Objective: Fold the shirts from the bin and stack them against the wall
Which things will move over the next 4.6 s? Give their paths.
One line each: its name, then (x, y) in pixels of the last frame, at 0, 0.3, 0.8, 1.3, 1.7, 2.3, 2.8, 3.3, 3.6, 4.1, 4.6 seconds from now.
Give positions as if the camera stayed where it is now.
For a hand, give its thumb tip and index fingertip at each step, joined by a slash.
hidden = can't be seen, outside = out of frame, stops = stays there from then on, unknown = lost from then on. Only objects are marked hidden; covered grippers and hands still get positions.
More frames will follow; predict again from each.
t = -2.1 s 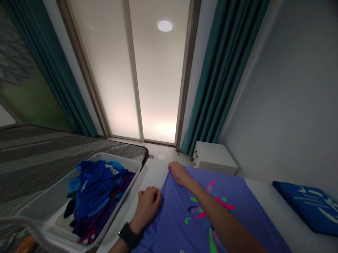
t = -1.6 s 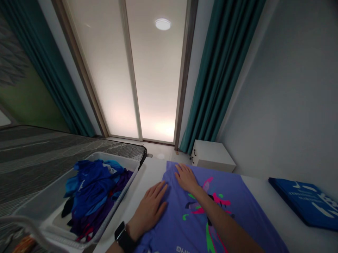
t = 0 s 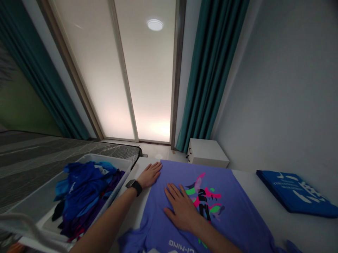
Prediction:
purple T-shirt with colorful print: (201, 205) (202, 206) (200, 206) (199, 207) (198, 206) (199, 206) (199, 206) (197, 205) (199, 208) (189, 204) (188, 203)
left hand: (160, 172)/(163, 165) (159, 171)/(163, 164) (158, 170)/(162, 164) (155, 168)/(157, 162) (152, 188)/(153, 182) (148, 195)/(149, 195) (145, 203)/(149, 199) (154, 193)/(156, 185) (173, 175)/(172, 165) (162, 168)/(158, 160) (174, 177)/(172, 166)
right hand: (163, 210)/(163, 190) (150, 226)/(148, 201) (153, 211)/(150, 193) (161, 192)/(157, 181) (162, 174)/(162, 166) (163, 175)/(163, 167) (157, 175)/(158, 166) unknown

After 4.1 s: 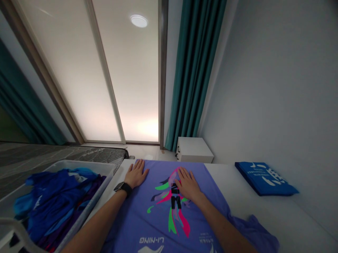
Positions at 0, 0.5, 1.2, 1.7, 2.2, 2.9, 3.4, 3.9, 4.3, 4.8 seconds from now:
left hand: (148, 169)/(145, 161) (160, 176)/(159, 166) (190, 172)/(192, 164) (194, 174)/(192, 165) (193, 173)/(192, 164) (192, 173)/(191, 164) (192, 171)/(192, 164) (192, 171)/(190, 163) (196, 173)/(195, 165) (204, 181)/(202, 170)
right hand: (176, 180)/(177, 170) (177, 181)/(179, 172) (198, 183)/(194, 174) (211, 169)/(207, 168) (208, 163)/(207, 167) (212, 168)/(210, 163) (200, 168)/(200, 162) (212, 175)/(210, 169) (213, 186)/(210, 176) (216, 190)/(212, 179)

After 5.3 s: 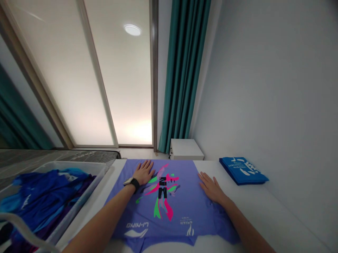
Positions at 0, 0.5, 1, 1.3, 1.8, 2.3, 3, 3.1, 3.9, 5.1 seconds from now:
purple T-shirt with colorful print: (163, 195) (163, 197) (163, 192) (162, 187) (161, 191) (161, 186) (158, 204) (159, 204) (160, 198) (160, 196)
left hand: (154, 171)/(153, 163) (153, 189)/(153, 178) (152, 196)/(153, 183) (151, 193)/(153, 181) (143, 229)/(145, 225) (143, 212)/(144, 213) (128, 250)/outside (131, 239)/(138, 235) (140, 235)/(145, 212) (172, 209)/(173, 198)
right hand: (201, 183)/(199, 175) (180, 197)/(181, 184) (175, 199)/(176, 186) (173, 195)/(175, 182) (189, 223)/(185, 220) (186, 205)/(183, 207) (186, 248)/(183, 249) (186, 236)/(181, 237) (178, 229)/(177, 207) (184, 200)/(183, 188)

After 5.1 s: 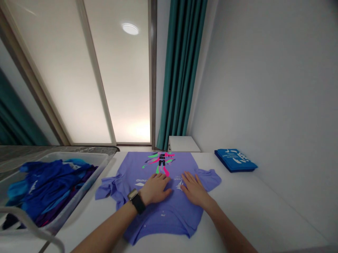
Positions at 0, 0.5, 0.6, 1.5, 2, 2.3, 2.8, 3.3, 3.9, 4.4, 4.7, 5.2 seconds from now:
left hand: (171, 191)/(172, 182) (196, 178)/(194, 181) (196, 181)/(197, 181) (196, 183)/(199, 180) (204, 163)/(210, 164) (212, 169)/(216, 170) (214, 161)/(212, 163) (210, 163)/(210, 165) (208, 160)/(209, 161) (216, 200)/(222, 187) (216, 209)/(223, 194) (218, 212)/(226, 199)
right hand: (182, 185)/(181, 175) (204, 183)/(203, 173) (204, 183)/(204, 173) (218, 174)/(217, 174) (219, 172)/(215, 171) (220, 172)/(214, 171) (220, 170)/(221, 175) (223, 171)/(226, 178) (227, 176)/(226, 173) (226, 175)/(224, 174) (226, 174)/(224, 174) (227, 172)/(224, 171)

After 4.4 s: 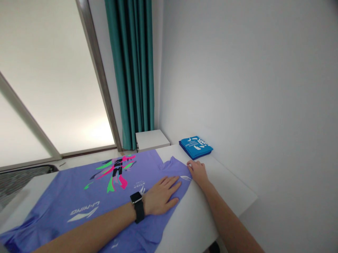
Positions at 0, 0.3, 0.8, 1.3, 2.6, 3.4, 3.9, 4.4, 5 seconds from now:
left hand: (178, 201)/(183, 184) (178, 212)/(185, 191) (179, 217)/(187, 197) (182, 227)/(187, 200) (177, 197)/(183, 195) (182, 212)/(179, 208) (176, 211)/(175, 212) (154, 249)/(155, 248) outside/(156, 250)
right hand: (189, 166)/(187, 166) (189, 165)/(188, 165) (189, 163)/(187, 163) (179, 178)/(177, 167) (188, 172)/(181, 165) (184, 180)/(182, 169) stops

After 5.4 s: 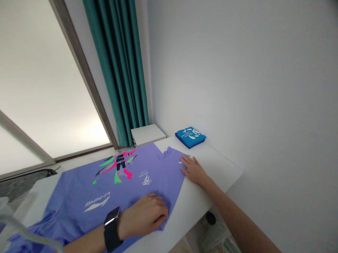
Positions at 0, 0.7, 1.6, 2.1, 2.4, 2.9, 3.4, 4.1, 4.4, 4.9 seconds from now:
left hand: (165, 216)/(164, 222) (173, 214)/(184, 196) (161, 153)/(163, 150) (164, 155)/(163, 154) (163, 155)/(162, 155) (162, 152)/(162, 150) (160, 154)/(162, 154) (162, 146)/(167, 146) (167, 146)/(172, 148) (167, 147)/(170, 148)
right hand: (182, 168)/(180, 159) (179, 169)/(178, 158) (179, 161)/(177, 157) (170, 147)/(170, 149) (170, 145)/(169, 146) (173, 143)/(171, 141) (173, 149)/(171, 145) (177, 149)/(175, 148) (178, 148)/(176, 147) (174, 151)/(176, 153)

